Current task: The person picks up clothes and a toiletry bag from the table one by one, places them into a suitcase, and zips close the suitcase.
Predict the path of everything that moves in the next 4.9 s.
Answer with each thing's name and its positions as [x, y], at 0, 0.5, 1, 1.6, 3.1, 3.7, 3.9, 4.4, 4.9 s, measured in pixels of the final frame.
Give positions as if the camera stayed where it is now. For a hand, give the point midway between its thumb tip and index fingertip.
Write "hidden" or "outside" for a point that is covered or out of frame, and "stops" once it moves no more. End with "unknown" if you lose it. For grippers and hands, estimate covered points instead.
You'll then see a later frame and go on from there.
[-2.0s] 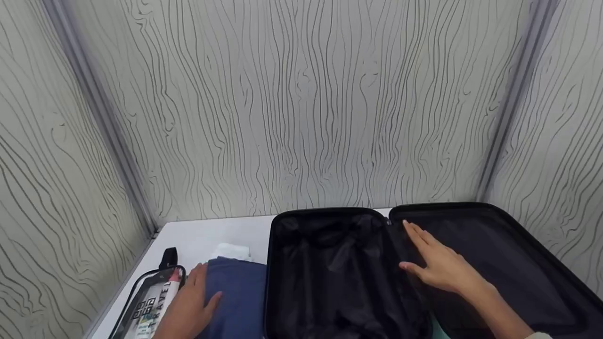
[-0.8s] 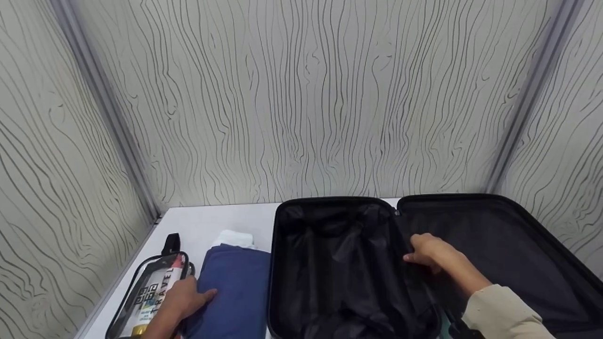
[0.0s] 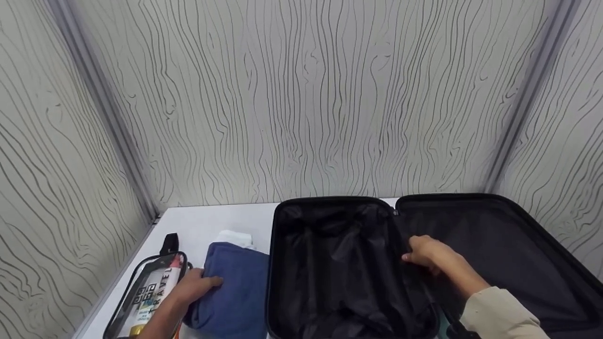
folded blue garment: [234, 291] [232, 291] [232, 288] [236, 277] [262, 243] [304, 245] [318, 246] [345, 250] [363, 254]
left hand: [225, 288] [226, 288] [232, 281] [236, 265] [258, 230] [299, 232] [314, 233] [339, 239] [361, 244]

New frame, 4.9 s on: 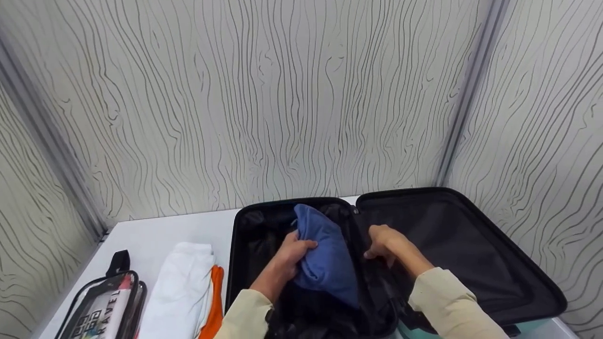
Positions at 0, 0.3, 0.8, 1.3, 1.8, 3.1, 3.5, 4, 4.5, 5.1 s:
folded blue garment: [326, 255] [335, 262] [327, 269] stops
folded white garment: [179, 293] [179, 293] [179, 293] [179, 293] [179, 293] [179, 293] [179, 293] [179, 293] [179, 293] [167, 314]
left hand: [324, 245] [330, 252] [308, 267] [308, 267] [300, 257] [228, 269] [200, 287] [174, 299] [164, 309] [176, 315]

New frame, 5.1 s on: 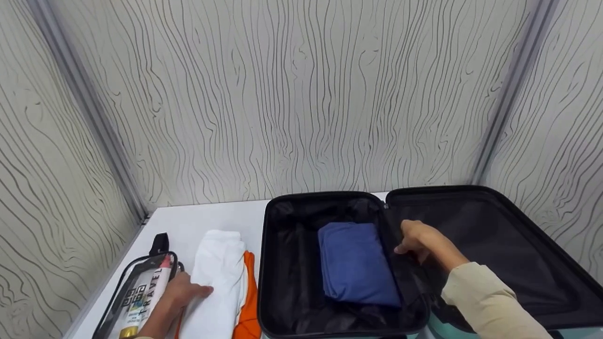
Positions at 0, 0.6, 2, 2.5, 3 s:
folded white garment: [215, 284] [216, 284] [231, 266] [247, 258] hidden
left hand: [210, 294] [220, 287] [231, 252] [246, 244] unknown

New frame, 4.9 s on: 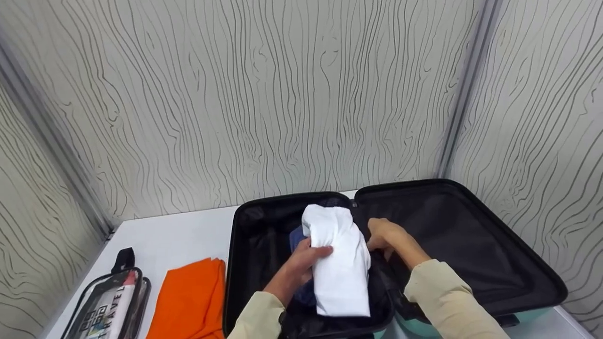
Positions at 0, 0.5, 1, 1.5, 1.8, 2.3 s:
left hand: [339, 253] [337, 279] [326, 258] [333, 246] [327, 244] [292, 250]

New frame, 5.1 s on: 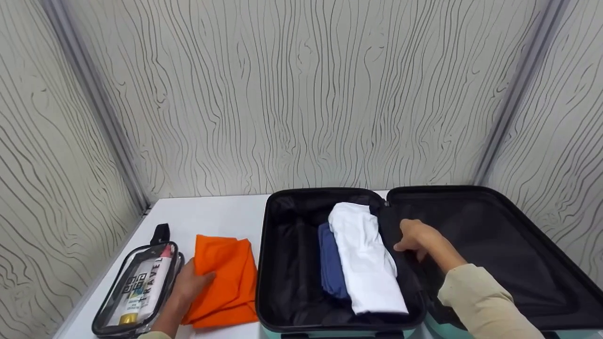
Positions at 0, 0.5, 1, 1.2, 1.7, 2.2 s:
folded orange garment: [223, 281] [228, 266] [227, 248] [227, 241] [229, 225] [257, 214]
left hand: [218, 275] [228, 257] [228, 241] [227, 233] [228, 218] [251, 206]

